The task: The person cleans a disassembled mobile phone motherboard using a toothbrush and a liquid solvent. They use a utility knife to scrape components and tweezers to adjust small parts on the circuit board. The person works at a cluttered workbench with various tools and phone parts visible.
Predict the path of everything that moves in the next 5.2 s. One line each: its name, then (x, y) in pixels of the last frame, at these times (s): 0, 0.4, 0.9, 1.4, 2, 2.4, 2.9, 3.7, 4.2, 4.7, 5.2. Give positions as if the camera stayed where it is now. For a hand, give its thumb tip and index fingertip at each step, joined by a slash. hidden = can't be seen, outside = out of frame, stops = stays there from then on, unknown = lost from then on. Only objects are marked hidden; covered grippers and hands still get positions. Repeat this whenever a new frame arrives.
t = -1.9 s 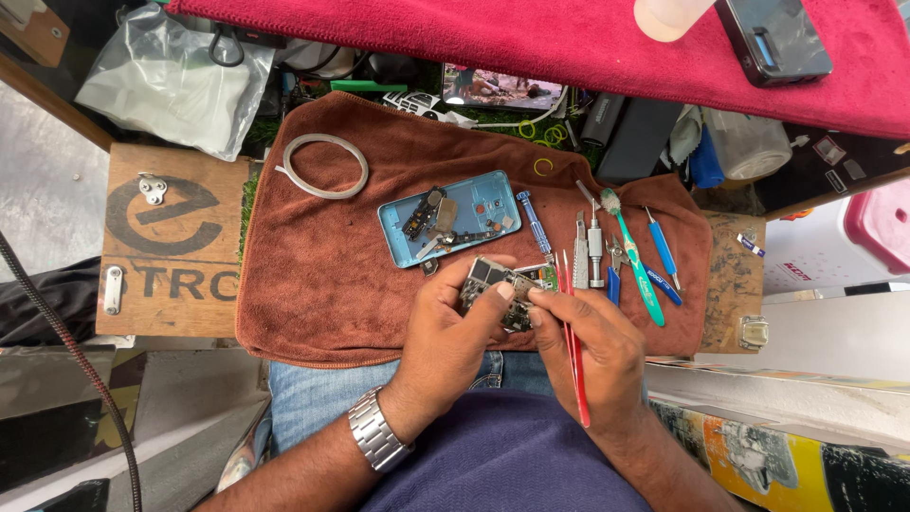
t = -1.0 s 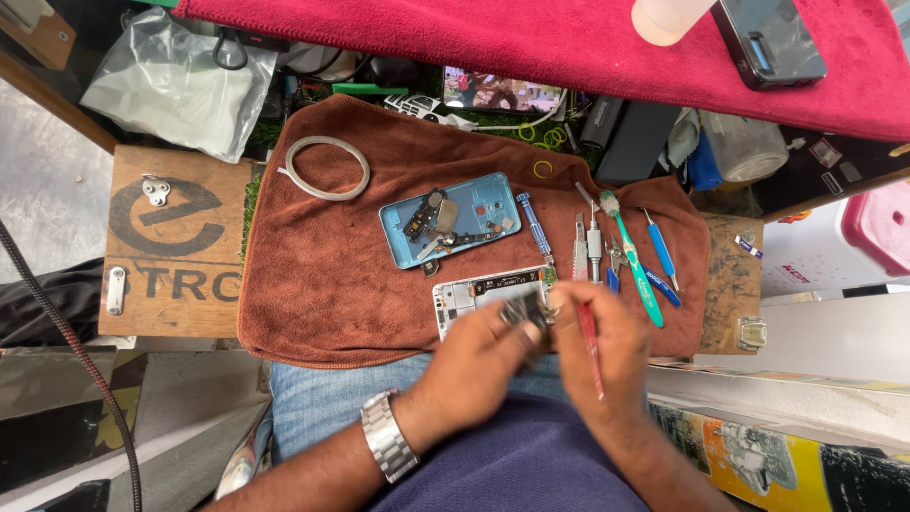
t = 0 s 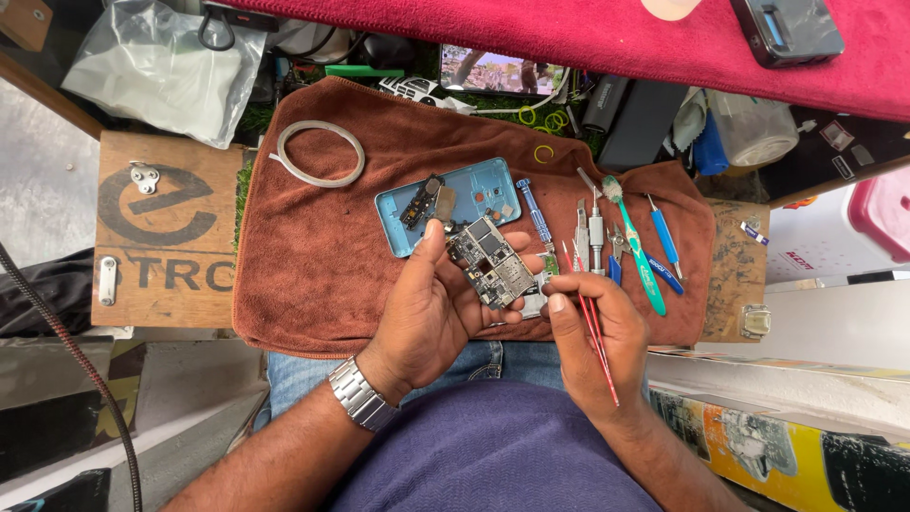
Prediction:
phone motherboard: (491, 262) (488, 261) (490, 258) (489, 262) (501, 287) (480, 259) (450, 245) (465, 252) (474, 239) (488, 257) (496, 261)
red tweezers: (594, 330) (590, 358) (556, 375) (591, 364) (600, 355) (600, 304) (676, 209) stops
translucent squeeze bottle with yellow nozzle: (671, 6) (671, 6) (671, 6) (671, 6) (671, 6) (671, 6) (671, 6) (671, 6) outside (609, 261) (613, 263)
left hand: (430, 221)/(519, 235) (423, 223)/(515, 230) (431, 231)/(512, 228) (430, 229)/(513, 231) (455, 243)/(535, 263) (443, 224)/(504, 239) (418, 211)/(478, 224) (424, 221)/(487, 233) (438, 223)/(481, 221) (491, 299)/(479, 214) (502, 300)/(490, 223)
right hand: (556, 301)/(554, 283) (560, 327)/(589, 302) (520, 338)/(534, 325) (556, 329)/(573, 318) (565, 321)/(583, 310) (574, 280)/(580, 271) (669, 224)/(686, 212) (695, 75)/(865, 23) outside (608, 278)/(615, 236) (633, 277)/(607, 245)

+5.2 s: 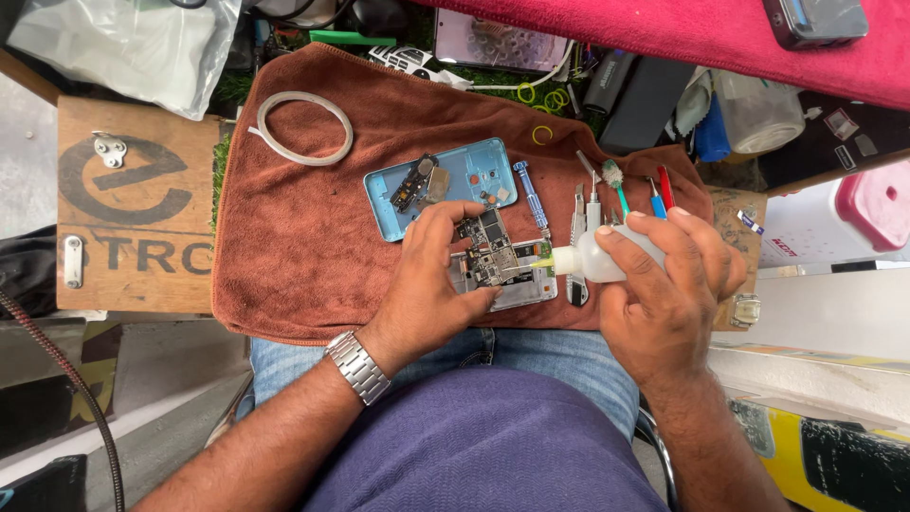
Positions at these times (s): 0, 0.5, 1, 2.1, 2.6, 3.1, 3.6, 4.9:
phone motherboard: (486, 249) (489, 251) (487, 249) (498, 277) (498, 276) (487, 255) (503, 285) (478, 249)
translucent squeeze bottle with yellow nozzle: (609, 255) (609, 255) (607, 260) (601, 250) (600, 249) (599, 269) (625, 246) outside
left hand: (492, 290)/(480, 209) (493, 296)/(482, 213) (493, 296)/(479, 212) (502, 322)/(498, 238) (501, 325)/(497, 237) (491, 306)/(478, 218) (503, 333)/(502, 244) (487, 299)/(467, 212)
right hand: (626, 267)/(602, 235) (627, 266)/(603, 237) (627, 269)/(600, 241) (618, 263)/(594, 234) (612, 261)/(591, 234) (617, 283)/(588, 253) (632, 261)/(620, 235) outside

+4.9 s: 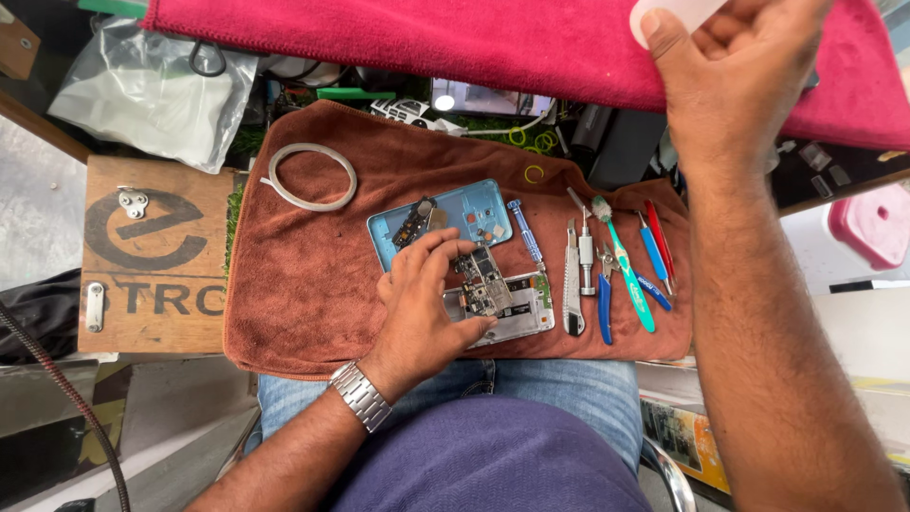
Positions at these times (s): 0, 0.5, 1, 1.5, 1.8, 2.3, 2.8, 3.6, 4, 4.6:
phone motherboard: (481, 280) (465, 259) (468, 261) (478, 275) (478, 278) (485, 290) (484, 291) (470, 267) (443, 243) (470, 265)
translucent squeeze bottle with yellow nozzle: (674, 11) (659, 34) stops
green toothbrush: (624, 263) (624, 263) (614, 252) (524, 266) (512, 273) (516, 276) (526, 269) (501, 298) (517, 281) (498, 296)
left hand: (490, 327)/(469, 245) (484, 302)/(444, 230) (486, 304)/(450, 229) (486, 317)/(464, 236) (488, 321)/(465, 241) (493, 330)/(479, 251) (495, 331)/(478, 252) (487, 308)/(452, 236) (470, 284)/(420, 218) (489, 308)/(452, 232)
right hand: (663, 10)/outside (654, 259)/(662, 241) (616, 260)/(628, 251) (566, 275)/(561, 254) (559, 281)/(553, 264) (554, 282)/(542, 264) (551, 283)/(541, 266) (542, 299)/(533, 282) stops

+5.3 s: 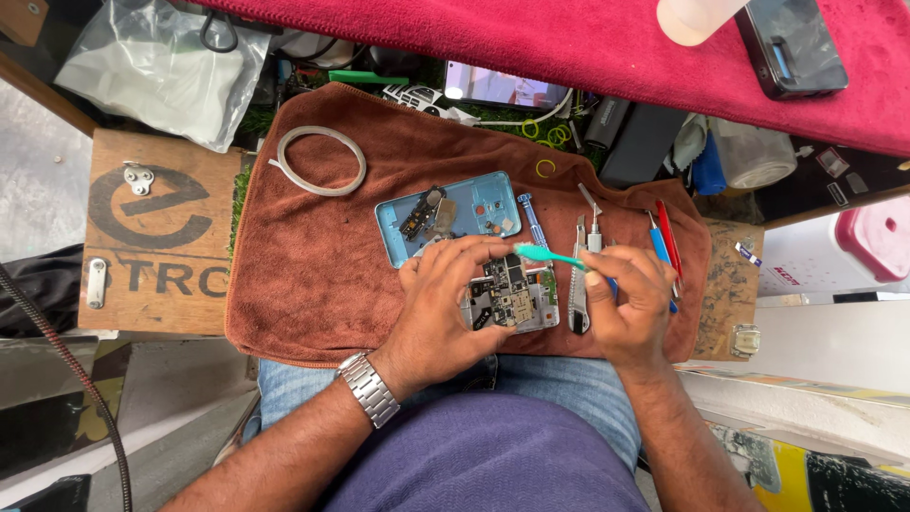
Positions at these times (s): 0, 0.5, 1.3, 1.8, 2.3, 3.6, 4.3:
phone motherboard: (502, 292) (497, 282) (496, 275) (510, 302) (510, 305) (484, 255) (500, 293)
green toothbrush: (580, 265) (546, 287) (532, 302) (582, 267) (562, 272) (556, 285) (560, 269)
left hand: (503, 335)/(506, 252) (499, 322)/(493, 242) (501, 315)/(489, 235) (509, 343)/(515, 261) (510, 346)/(519, 265) (494, 300)/(469, 221) (504, 334)/(503, 251)
right hand: (578, 278)/(572, 263) (555, 293)/(549, 276) (553, 303)/(547, 286) (581, 274)/(575, 263) (570, 279)/(563, 269) (566, 290)/(559, 273) (567, 280)/(561, 267)

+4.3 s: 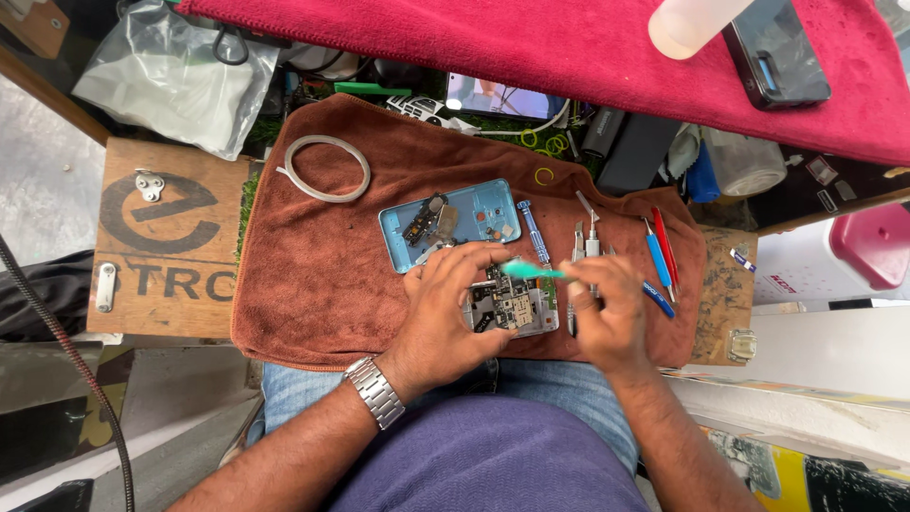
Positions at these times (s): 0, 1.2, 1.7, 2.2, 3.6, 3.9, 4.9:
phone motherboard: (505, 297) (502, 284) (501, 276) (513, 295) (499, 276) (494, 274) (501, 276)
green toothbrush: (563, 274) (571, 284) (562, 301) (558, 296) (546, 299) (539, 306) (573, 286)
left hand: (509, 338)/(507, 256) (506, 326)/(498, 246) (508, 320)/(495, 240) (517, 338)/(514, 255) (505, 325)/(488, 244) (501, 316)/(480, 239) (509, 315)/(488, 236)
right hand: (570, 285)/(564, 272) (569, 299)/(562, 282) (574, 309)/(566, 294) (575, 297)/(567, 282) (568, 304)/(557, 288) (566, 310)/(552, 293) (574, 300)/(565, 284)

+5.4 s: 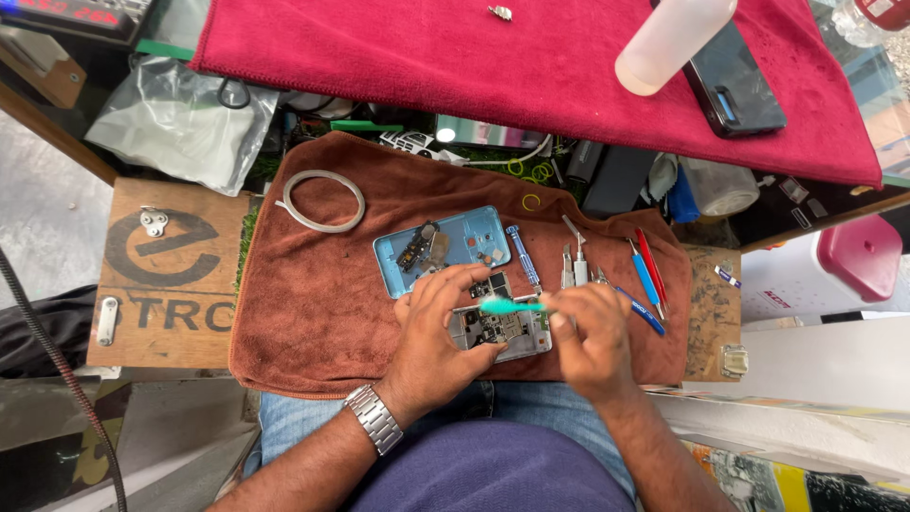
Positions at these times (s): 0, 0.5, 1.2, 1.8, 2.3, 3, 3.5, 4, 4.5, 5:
phone motherboard: (493, 309) (503, 326) (493, 313) (482, 294) (474, 286) (496, 317) (524, 325) (503, 320) (442, 299) (431, 301)
green toothbrush: (543, 307) (546, 312) (541, 298) (555, 299) (547, 312) (557, 366) (585, 314) (572, 315) (551, 300) (500, 323)
left hand: (498, 352)/(487, 273) (502, 369)/(504, 289) (495, 354)/(495, 279) (490, 337)/(471, 263) (480, 326)/(460, 254) (507, 365)/(487, 282) (515, 378)/(511, 296) (500, 365)/(510, 293) (405, 260)/(471, 264) (405, 269)/(451, 267)
right hand: (554, 315)/(546, 301) (560, 315)/(550, 302) (552, 308)/(544, 294) (551, 310)/(542, 296) (550, 323)/(541, 307) (532, 357)/(522, 329) (555, 319)/(551, 323) (553, 323)/(530, 312) (547, 322)/(542, 306) (513, 344)/(504, 325)

